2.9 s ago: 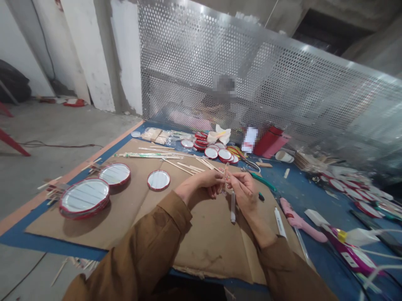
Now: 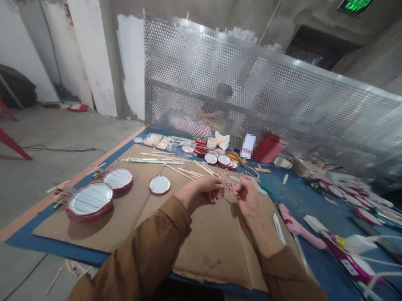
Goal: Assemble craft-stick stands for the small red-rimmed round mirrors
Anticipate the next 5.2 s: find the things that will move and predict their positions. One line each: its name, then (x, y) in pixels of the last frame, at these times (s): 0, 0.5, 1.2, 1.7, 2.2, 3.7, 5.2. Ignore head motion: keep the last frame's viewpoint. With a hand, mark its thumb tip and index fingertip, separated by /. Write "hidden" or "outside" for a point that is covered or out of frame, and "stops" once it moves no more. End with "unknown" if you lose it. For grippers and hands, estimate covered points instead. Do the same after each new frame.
grey pen-shaped craft knife: (247, 185) (242, 189) (246, 191) (239, 189) stops
right hand: (239, 175)/(242, 180) (231, 180)/(231, 182) (235, 179)/(235, 182) (229, 179)/(229, 182) stops

